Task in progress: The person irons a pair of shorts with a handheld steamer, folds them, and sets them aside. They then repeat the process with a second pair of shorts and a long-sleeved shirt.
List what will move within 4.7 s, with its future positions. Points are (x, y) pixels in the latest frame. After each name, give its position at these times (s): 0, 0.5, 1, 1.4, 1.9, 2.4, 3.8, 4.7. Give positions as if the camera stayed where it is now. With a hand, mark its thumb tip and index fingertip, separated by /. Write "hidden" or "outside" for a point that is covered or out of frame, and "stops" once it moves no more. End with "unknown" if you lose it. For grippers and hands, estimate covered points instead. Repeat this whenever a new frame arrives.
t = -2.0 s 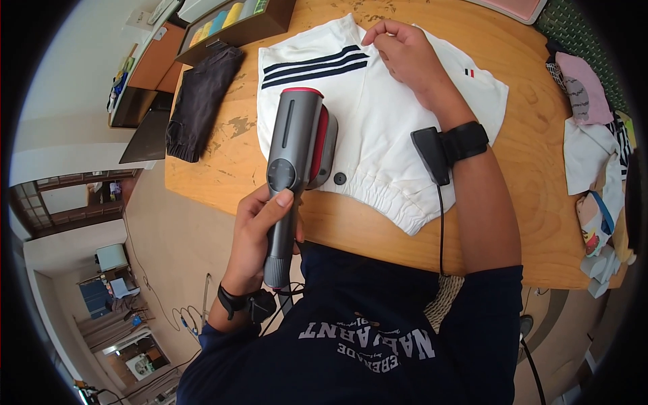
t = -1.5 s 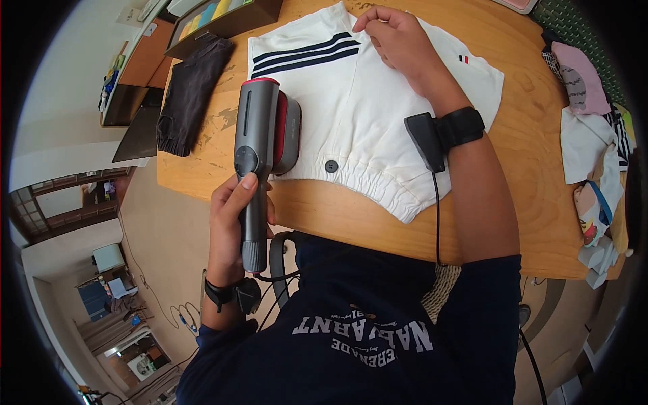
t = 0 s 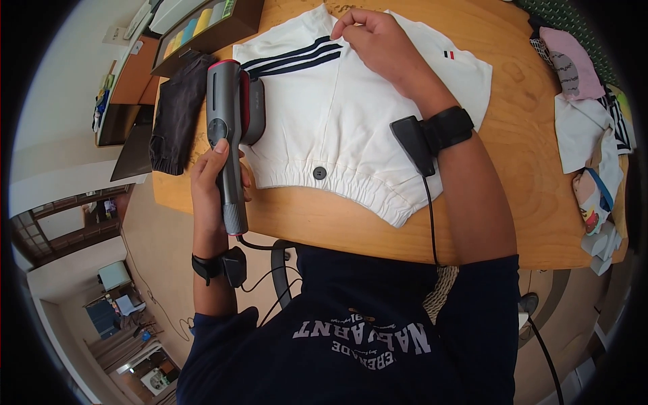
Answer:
gray and red handheld steamer: (229, 119) (227, 99) (226, 78) (229, 94) (270, 129) (261, 88) (303, 119) (290, 79)
left hand: (219, 137)/(241, 154) (219, 113)/(237, 131) (219, 82)/(238, 101) (217, 110)/(240, 125) (255, 152)/(275, 170) (246, 103)/(268, 126) (280, 147)/(298, 164) (267, 99)/(295, 116)
right hand: (342, 30)/(335, 38) (337, 33)/(332, 41) (337, 33)/(332, 41) (342, 30)/(336, 37) (333, 36)/(334, 42) (332, 40)/(332, 45) (341, 40)/(334, 24) (342, 39)/(335, 24)

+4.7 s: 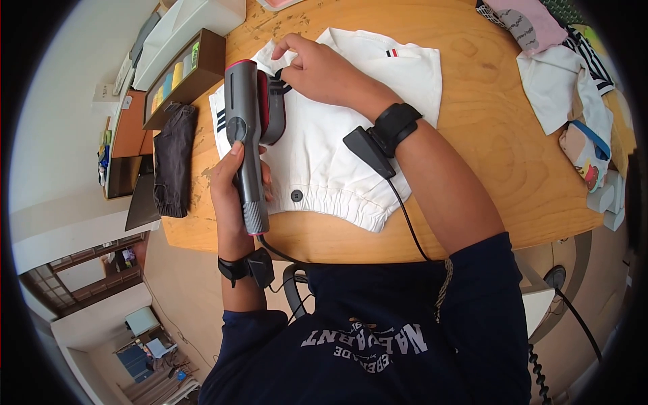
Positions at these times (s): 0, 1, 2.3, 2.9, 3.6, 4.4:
gray and red handheld steamer: (249, 119) (222, 86) (261, 70) (261, 55) (248, 102) (244, 83)
left hand: (232, 142)/(263, 150) (212, 93)/(236, 101) (249, 82)/(273, 99) (251, 63)/(271, 79) (230, 125)/(259, 135) (232, 95)/(256, 107)
right hand: (288, 70)/(280, 58) (283, 72)/(282, 76) (300, 43)/(302, 48) (299, 46)/(300, 51) stops

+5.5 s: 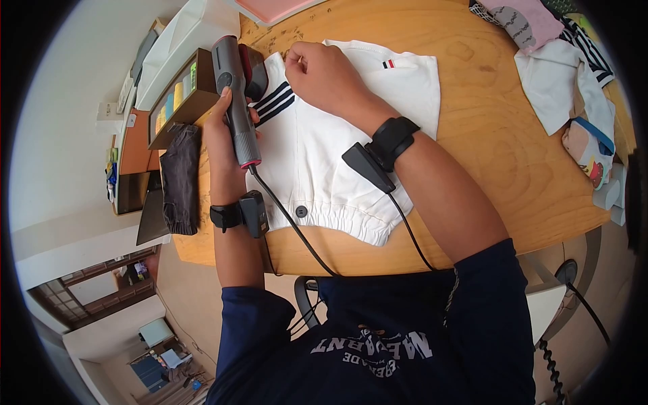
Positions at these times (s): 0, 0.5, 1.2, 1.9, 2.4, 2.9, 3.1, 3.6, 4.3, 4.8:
gray and red handheld steamer: (234, 82) (245, 95) (272, 144) (278, 182) (270, 196) (275, 223) (259, 230) (243, 234) (222, 250) (262, 247)
left hand: (227, 88)/(248, 99) (227, 108)/(256, 116) (254, 170)/(288, 178) (262, 214)/(292, 216) (252, 237)/(286, 236) (266, 262)/(291, 259) (255, 264)/(279, 261) (241, 264)/(265, 259) (220, 276)/(243, 266) (254, 287)/(281, 272)

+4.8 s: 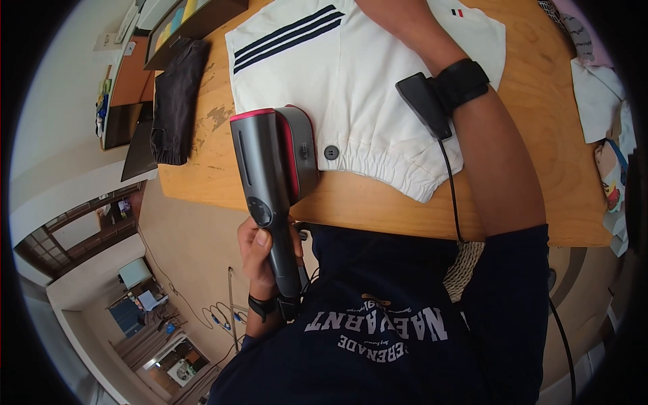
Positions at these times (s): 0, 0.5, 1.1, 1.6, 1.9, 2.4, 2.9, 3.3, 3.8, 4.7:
gray and red handheld steamer: (270, 181) (348, 192) (395, 213) (413, 219) (414, 219) (499, 185) (559, 156) (568, 150) stops
white shorts with navy stripes: (356, 84) (356, 84) (356, 84) (356, 84) (356, 84) (356, 84) (356, 84) (353, 73) (344, 94) (329, 88)
left hand: (256, 232)/(287, 215) (326, 257)/(343, 230) (358, 275)/(370, 254) (375, 272)/(350, 262) (378, 274)/(362, 263) (455, 279)/(422, 250) (448, 256)/(445, 204) (412, 188)/(418, 143) (484, 154)/(481, 141) (211, 105)/(221, 96)

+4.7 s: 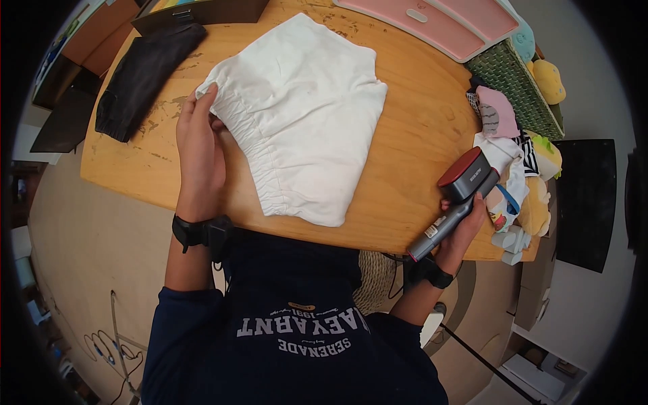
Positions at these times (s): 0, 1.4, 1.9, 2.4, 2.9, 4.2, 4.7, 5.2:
gray and red handheld steamer: (464, 192) (462, 192) (461, 199) (421, 184) (310, 153) (313, 143) (320, 142) (341, 144)
white shorts with navy stripes: (302, 117) (359, 94) (356, 93) (334, 101) (345, 94) stops
left hand: (210, 88)/(217, 85) (276, 77)/(245, 70) (322, 163)/(323, 150) (282, 137)/(271, 136) (297, 54)/(283, 60) (297, 91)/(299, 85) (300, 99)/(296, 91) (306, 116)/(301, 96)
right hand: (482, 193)/(468, 190) (477, 193)/(474, 182) (449, 211)/(458, 199) (420, 228)/(434, 177) (309, 199)/(335, 145) (312, 181)/(341, 142) (318, 185)/(332, 144) (338, 184)/(350, 149)

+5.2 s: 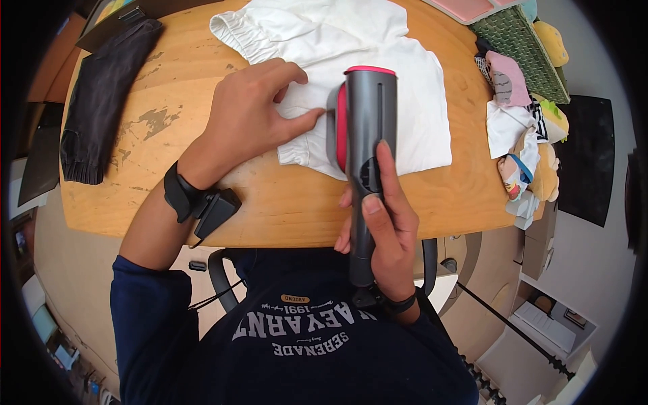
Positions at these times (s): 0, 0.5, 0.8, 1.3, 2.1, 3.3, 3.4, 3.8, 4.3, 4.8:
gray and red handheld steamer: (366, 145) (389, 147) (391, 146) (410, 147) (450, 163) (325, 71) (317, 71) (336, 72) (357, 69) (380, 65)
left hand: (310, 108)/(300, 85) (310, 116)/(311, 95) (304, 118)/(314, 97) (299, 117)/(309, 96) (298, 117)/(307, 98) (264, 54)/(264, 29) (262, 54)/(265, 31) (273, 59)/(277, 37) (293, 79)/(280, 38) (293, 83)/(281, 40)
right hand: (370, 199)/(374, 147) (396, 193)/(397, 146) (399, 193)/(398, 146) (416, 194)/(417, 149) (463, 194)/(468, 161) (360, 120)/(336, 71) (349, 112)/(323, 69) (360, 110)/(335, 70) (374, 102)/(352, 62) (392, 91)/(376, 53)

